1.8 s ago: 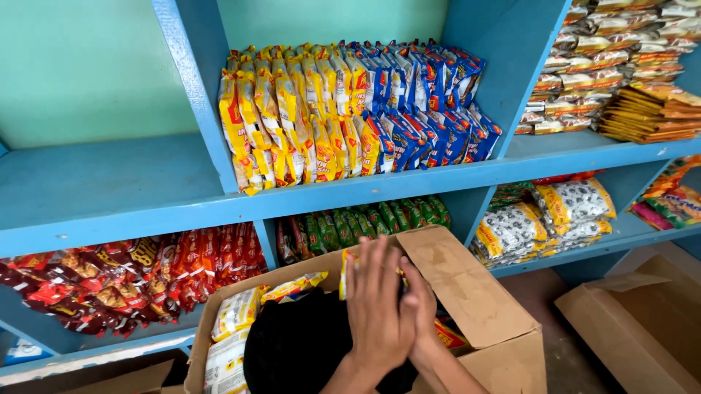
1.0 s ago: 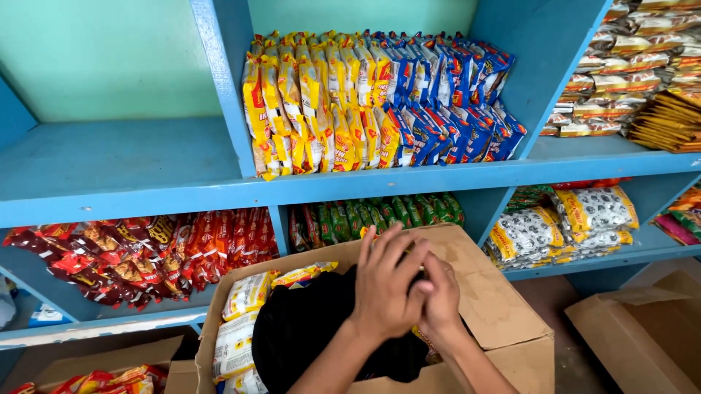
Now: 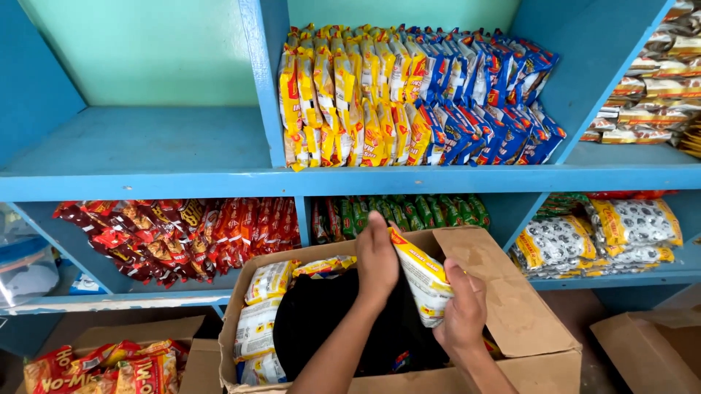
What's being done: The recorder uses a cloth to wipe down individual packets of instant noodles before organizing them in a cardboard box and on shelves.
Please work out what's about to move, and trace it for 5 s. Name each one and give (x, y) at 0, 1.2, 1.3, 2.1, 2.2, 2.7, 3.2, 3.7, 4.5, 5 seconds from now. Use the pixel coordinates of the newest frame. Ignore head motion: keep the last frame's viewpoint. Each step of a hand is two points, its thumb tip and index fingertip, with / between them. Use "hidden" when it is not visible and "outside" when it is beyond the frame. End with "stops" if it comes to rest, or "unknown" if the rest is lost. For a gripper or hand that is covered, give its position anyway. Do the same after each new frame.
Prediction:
black cloth: (329, 326) (313, 334) (312, 326) (320, 320) (316, 320) (310, 321) (334, 324) (345, 303) (344, 300) (340, 313)
yellow instant noodle packet: (422, 279) (399, 259) (427, 272) (435, 265) (437, 266) (417, 284) (423, 271) (456, 274) (441, 292) (469, 306)
left hand: (372, 216)/(398, 242) (376, 247)/(372, 247) (414, 258)/(411, 235) (376, 223)/(376, 216) (415, 226)/(392, 220) (400, 253)/(388, 264) (407, 245)/(401, 257) (309, 214)/(326, 227) (265, 204)/(300, 214) (468, 312)/(468, 270)
right hand: (456, 269)/(441, 266) (412, 252)/(406, 258) (412, 261)/(407, 240) (432, 262)/(433, 257) (429, 266)/(429, 262) (410, 273)/(404, 261) (415, 271)/(409, 269) (486, 250)/(482, 254) (473, 258)/(467, 263) (493, 270)/(476, 263)

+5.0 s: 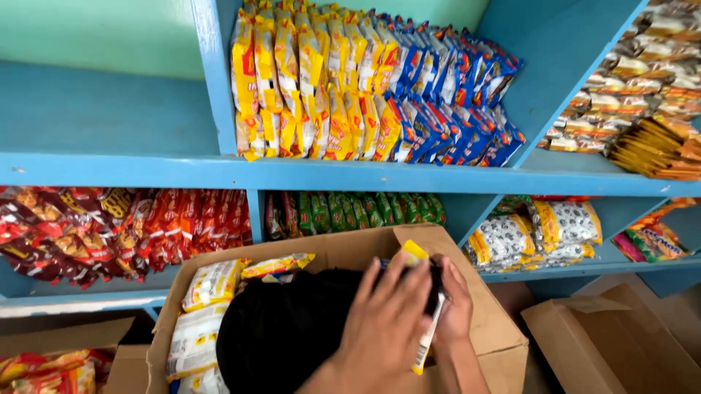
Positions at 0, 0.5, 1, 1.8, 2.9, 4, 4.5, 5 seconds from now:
black cloth: (290, 328) (272, 328) (305, 269) (305, 269) (305, 269) hidden (264, 322) (312, 309)
yellow instant noodle packet: (425, 306) (409, 267) (361, 243) (324, 48) (316, 59) stops
left hand: (428, 320)/(429, 275) (426, 348)/(389, 268) (369, 256)/(340, 223) (318, 53)/(325, 23) (259, 104)/(282, 3) (314, 170)/(280, 122) (325, 318)/(324, 308) (279, 323)/(266, 303)
right hand: (448, 268)/(431, 261) (449, 230)/(434, 232) (365, 320)/(379, 250) (317, 76)/(324, 28) (295, 108)/(334, 10) unknown

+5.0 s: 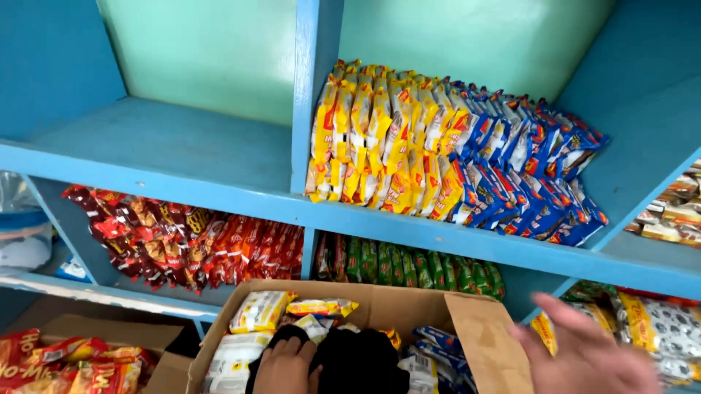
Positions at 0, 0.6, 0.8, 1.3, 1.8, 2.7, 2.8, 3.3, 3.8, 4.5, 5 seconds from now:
black cloth: (353, 361) (320, 372) (317, 370) (355, 332) stops
blue instant noodle packet: (436, 341) (432, 338) (420, 334) (409, 320) (376, 311) (384, 309) (420, 243) (446, 147) (440, 137) (466, 83) (458, 197)
yellow instant noodle packet: (455, 127) (455, 127) (455, 127) (455, 127) (452, 123) (449, 117) (456, 112) (469, 93) (480, 99) (546, 183) hidden
left hand: (318, 368)/(310, 343) (247, 362)/(247, 343) (251, 354)/(246, 335) (291, 332)/(277, 307) (373, 318)/(356, 301) (382, 308)/(372, 295) (421, 236)/(410, 209) (454, 126)/(445, 112) (449, 117)/(448, 103) (448, 69)/(457, 34) (438, 216)/(420, 193)
right hand: (609, 356)/(554, 329) (440, 360)/(426, 341) (434, 355)/(430, 347) (427, 323)/(426, 321) (447, 142)/(452, 124) (470, 110)/(467, 113) (477, 105)/(474, 105) (469, 102)/(464, 107) (497, 81)/(491, 80) (527, 142)/(517, 156) (459, 249)/(454, 235)

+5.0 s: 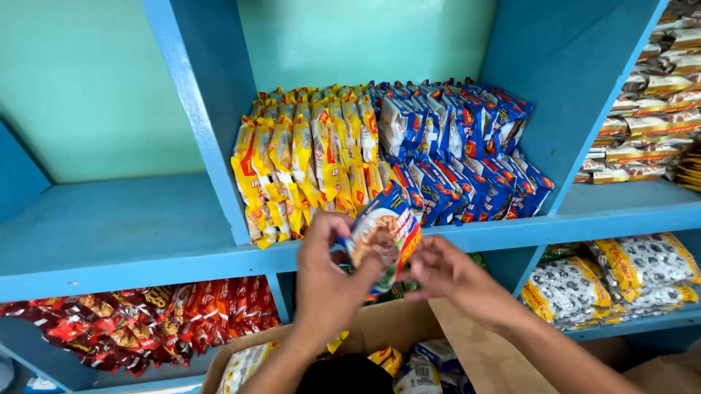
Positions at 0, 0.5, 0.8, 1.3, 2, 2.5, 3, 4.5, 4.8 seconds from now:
black cloth: (356, 375) hidden hidden hidden hidden hidden hidden hidden outside
blue instant noodle packet: (383, 235) (400, 113) (399, 117) (399, 124) (400, 124) (407, 115) (384, 144) stops
yellow Instant Mami noodle packet: (384, 359) (384, 359) hidden hidden hidden hidden hidden (376, 360) (376, 327)
left hand: (376, 254)/(349, 237) (390, 91)/(391, 55) (393, 97)/(391, 89) (391, 135)/(382, 109) (392, 153)/(382, 117) (406, 159)/(398, 92) (415, 167)/(409, 76) unknown
right hand: (416, 273)/(411, 257) (425, 120)/(434, 93) (416, 134)/(413, 89) (415, 148)/(408, 101) (410, 142)/(404, 98) (407, 129)/(405, 97) (453, 220)/(435, 197) (383, 350)/(383, 352) (395, 285)/(390, 293)

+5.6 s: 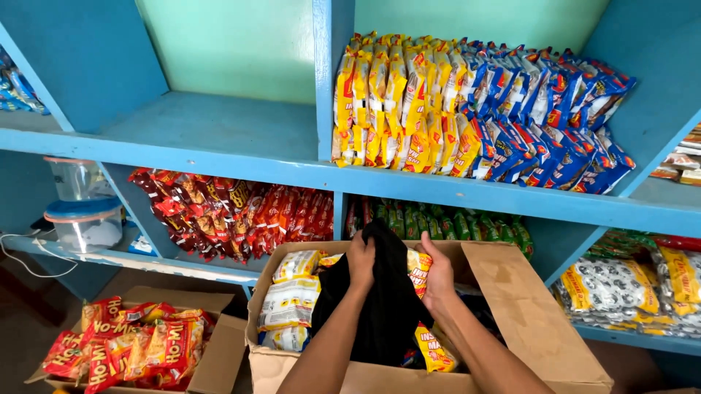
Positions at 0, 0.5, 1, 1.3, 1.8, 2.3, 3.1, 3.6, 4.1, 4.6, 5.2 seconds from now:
black cloth: (378, 298) (383, 304) (369, 293) (353, 289) (350, 295) (375, 304) (362, 289) (356, 304) (353, 299) (364, 286) (356, 293)
yellow Instant Mami noodle packet: (417, 271) (428, 278) (428, 245) (431, 261) (434, 261) (442, 265) (430, 263) (452, 261) (435, 251) (426, 266) (463, 240)
left hand: (369, 238)/(371, 232) (378, 243)/(375, 235) (393, 257)/(390, 211) (408, 242)/(402, 212) (388, 250)/(389, 209) (392, 257)/(396, 230) (374, 246)/(384, 216) (422, 252)/(407, 215) (404, 254)/(393, 216) (395, 229)/(390, 215) (437, 268)/(427, 220)
right hand: (428, 236)/(424, 262) (438, 237)/(435, 266) (461, 219)/(434, 226) (441, 239)/(432, 251) (456, 235)/(443, 241) (472, 239)/(454, 238) (439, 234)/(435, 230) (446, 255)/(439, 250) (454, 263)/(450, 254) (441, 268)/(424, 246) (484, 251)/(445, 232)

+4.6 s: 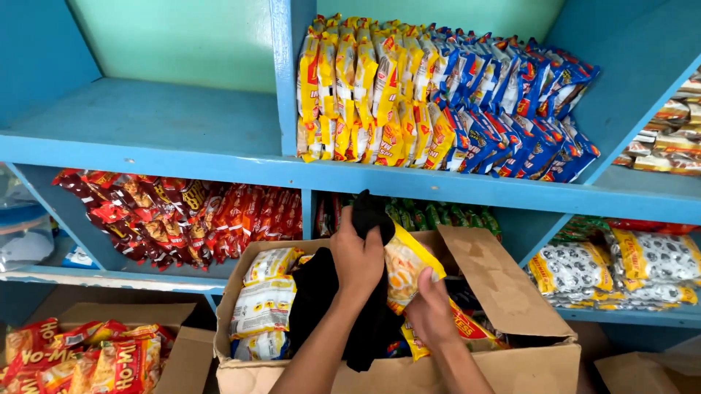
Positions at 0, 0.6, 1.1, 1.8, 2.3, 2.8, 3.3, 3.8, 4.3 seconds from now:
black cloth: (345, 295) (337, 306) (329, 311) (342, 313) (324, 312) (339, 312) (335, 311) (333, 309) (330, 308)
yellow Instant Mami noodle packet: (409, 268) (445, 237) (436, 257) (449, 233) (423, 264) (438, 275) (436, 272) (441, 267) (431, 257)
left hand: (374, 231)/(368, 216) (422, 270)/(408, 220) (377, 251)/(368, 216) (428, 279)/(406, 222) (386, 253)/(382, 214) (422, 244)/(408, 214) (418, 241)/(408, 209) (419, 260)/(412, 229) (424, 291)/(433, 281)
right hand: (425, 269)/(405, 246) (466, 248)/(425, 231) (476, 246)/(453, 233) (467, 235)/(441, 223) (442, 243)/(413, 233) (454, 257)/(417, 242) (459, 252)/(420, 238) (472, 247)/(429, 232) (469, 245)/(417, 228)

